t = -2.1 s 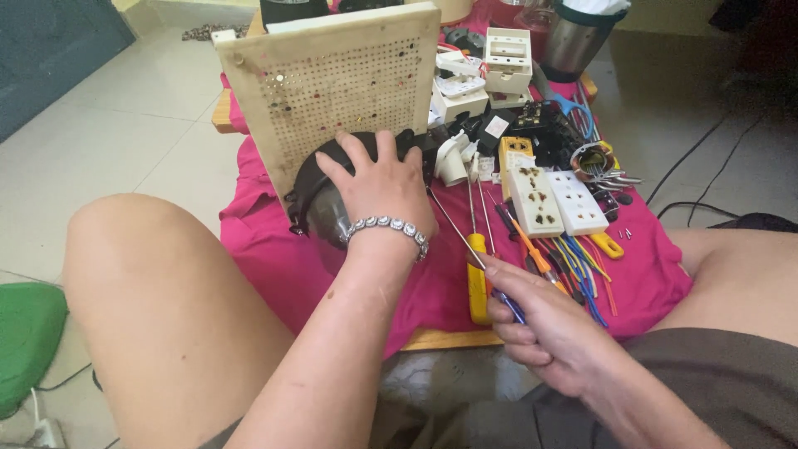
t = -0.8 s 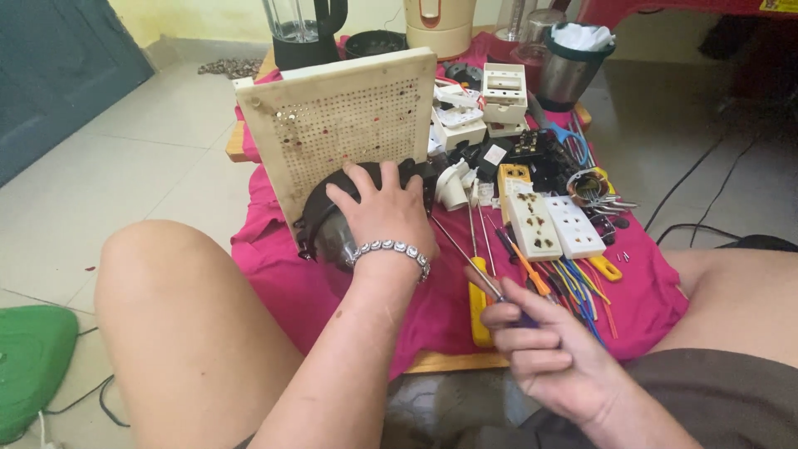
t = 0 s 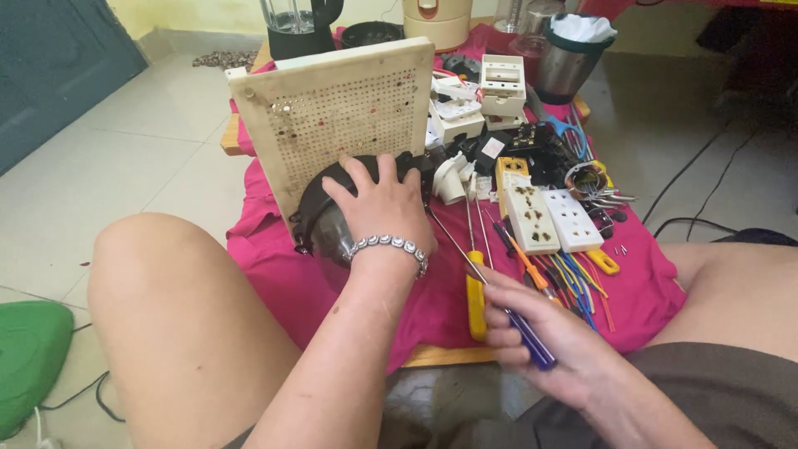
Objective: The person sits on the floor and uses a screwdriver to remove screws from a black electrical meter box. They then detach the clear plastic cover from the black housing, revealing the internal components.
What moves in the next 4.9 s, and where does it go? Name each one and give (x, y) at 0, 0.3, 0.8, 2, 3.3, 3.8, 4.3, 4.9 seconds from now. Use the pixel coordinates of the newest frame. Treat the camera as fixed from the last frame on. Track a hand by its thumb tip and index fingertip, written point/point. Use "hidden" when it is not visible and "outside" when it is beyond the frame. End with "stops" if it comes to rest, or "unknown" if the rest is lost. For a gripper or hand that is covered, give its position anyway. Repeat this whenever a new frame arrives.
right hand: (493, 292)/(473, 268) (485, 297)/(467, 272) (500, 283)/(518, 309) (503, 289)/(492, 296) (483, 296)/(478, 290) (484, 314)/(474, 276) (484, 313)/(467, 290) (495, 293)/(463, 281)

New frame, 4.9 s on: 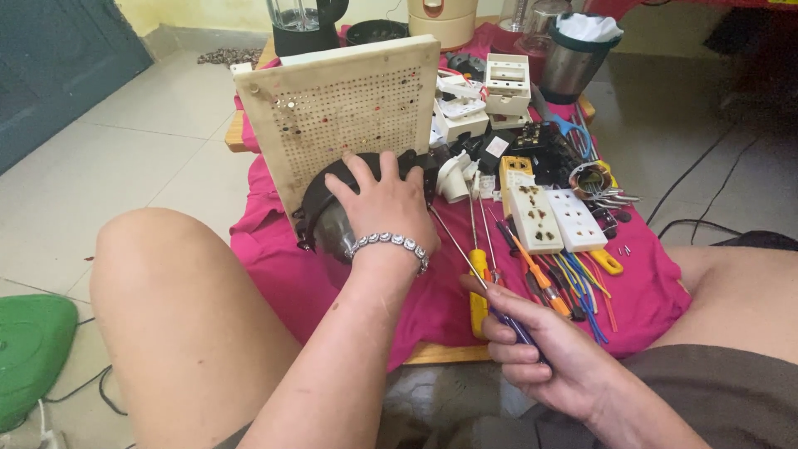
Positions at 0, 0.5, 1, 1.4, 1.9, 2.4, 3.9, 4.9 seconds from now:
right hand: (499, 292)/(465, 279) (500, 291)/(467, 281) (496, 291)/(459, 276) (484, 292)/(458, 283) (488, 296)/(474, 279) (485, 301)/(478, 279) (494, 296)/(475, 273) (484, 297)/(470, 297)

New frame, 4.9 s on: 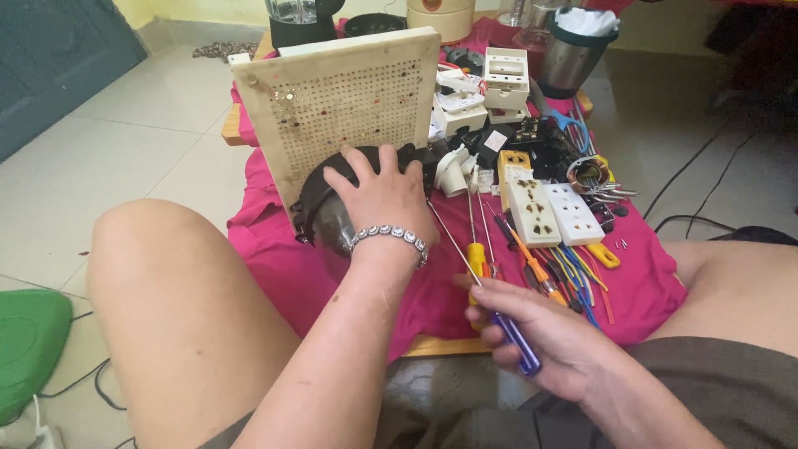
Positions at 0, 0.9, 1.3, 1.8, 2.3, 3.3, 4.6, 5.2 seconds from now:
long screwdriver with blue handle: (483, 289) (489, 287) (491, 287) (492, 284) (494, 285) (502, 289) (500, 285) (481, 359)
right hand: (481, 290)/(467, 290) (495, 284)/(475, 275) (499, 280)/(479, 270) (508, 276)/(472, 269) (509, 278)/(483, 281) (507, 298)/(494, 279) (503, 295)/(485, 269) (494, 373)/(471, 360)

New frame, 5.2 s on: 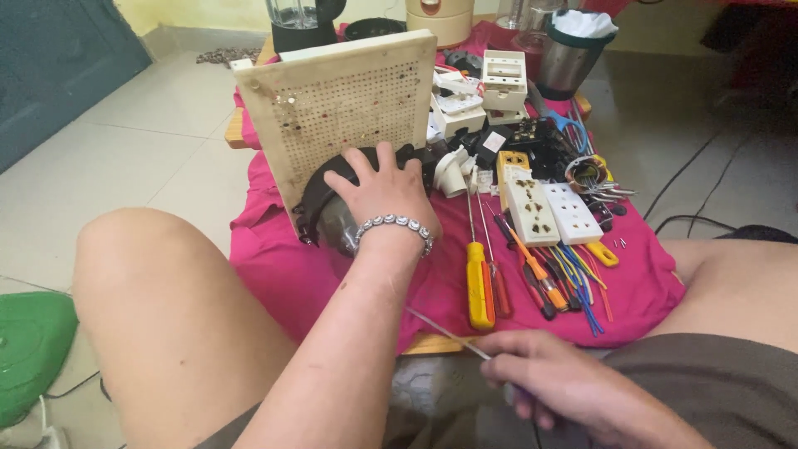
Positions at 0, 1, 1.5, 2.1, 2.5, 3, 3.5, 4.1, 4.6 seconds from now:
long screwdriver with blue handle: (481, 354) (362, 332) (363, 331) (358, 332) (353, 333) (352, 334) (354, 332) (367, 326) (409, 280)
left hand: (415, 205)/(405, 178) (418, 188)/(407, 176) (417, 188)/(405, 177) (417, 188)/(406, 177) (417, 187)/(406, 176) (417, 188)/(406, 176) (418, 187)/(407, 175) (416, 187)/(407, 176) (428, 221)/(411, 154)
right hand: (494, 368)/(472, 355) (375, 361)/(372, 389) (382, 356)/(369, 372) (384, 363)/(361, 369) (371, 362)/(346, 365) (374, 363)/(349, 372) (376, 367)/(349, 377) (382, 340)/(378, 370) (409, 290)/(416, 271)

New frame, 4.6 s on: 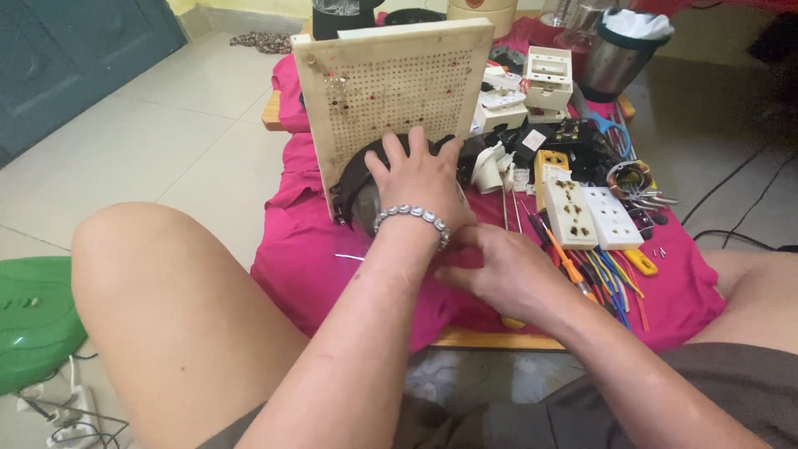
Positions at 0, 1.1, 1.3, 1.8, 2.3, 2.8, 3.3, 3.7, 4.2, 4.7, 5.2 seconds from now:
long screwdriver with blue handle: (443, 269) (584, 236) (565, 240) (532, 240) (489, 223) (492, 217) (508, 226) (491, 275) (448, 333) (447, 333) (436, 331)
left hand: (464, 212)/(451, 143) (471, 225)/(445, 151) (468, 221)/(442, 155) (470, 219)/(450, 142) (370, 160)/(340, 137) (388, 179)/(339, 147) (403, 188)/(354, 166) (377, 194)/(349, 159) stops
right hand: (443, 279)/(449, 261) (589, 242)/(587, 242) (569, 254)/(569, 232) (538, 237)/(521, 212) (458, 215)/(472, 198) (474, 210)/(482, 194) (488, 213)/(496, 203) (508, 323)/(496, 269) (454, 353)/(435, 315) (454, 351)/(432, 313) (449, 330)/(409, 336)

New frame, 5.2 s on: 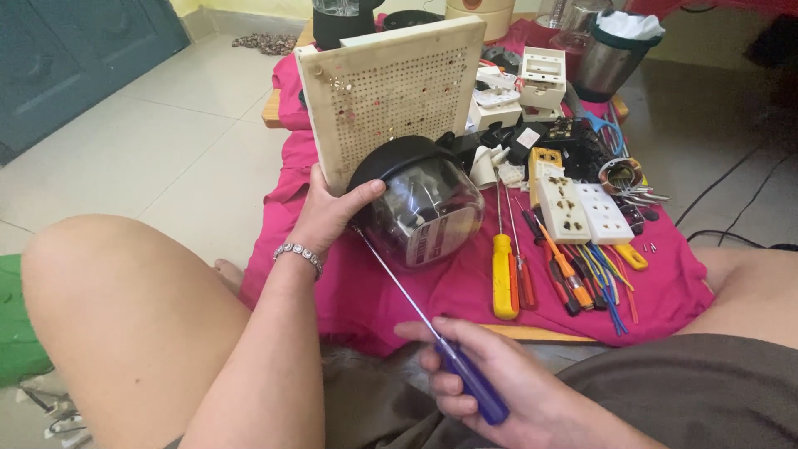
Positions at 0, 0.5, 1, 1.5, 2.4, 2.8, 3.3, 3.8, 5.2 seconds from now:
long screwdriver with blue handle: (431, 327) (422, 329) (407, 335) (408, 341) (416, 336) (414, 341) (411, 341) (420, 334) (419, 342)
right hand: (444, 325)/(405, 331) (432, 318)/(396, 340) (403, 334)/(401, 340) (397, 311)/(381, 311) (399, 269)/(372, 279) (391, 283)/(372, 290) (388, 279)/(367, 285) (388, 279)/(374, 286) (386, 280)/(359, 293)

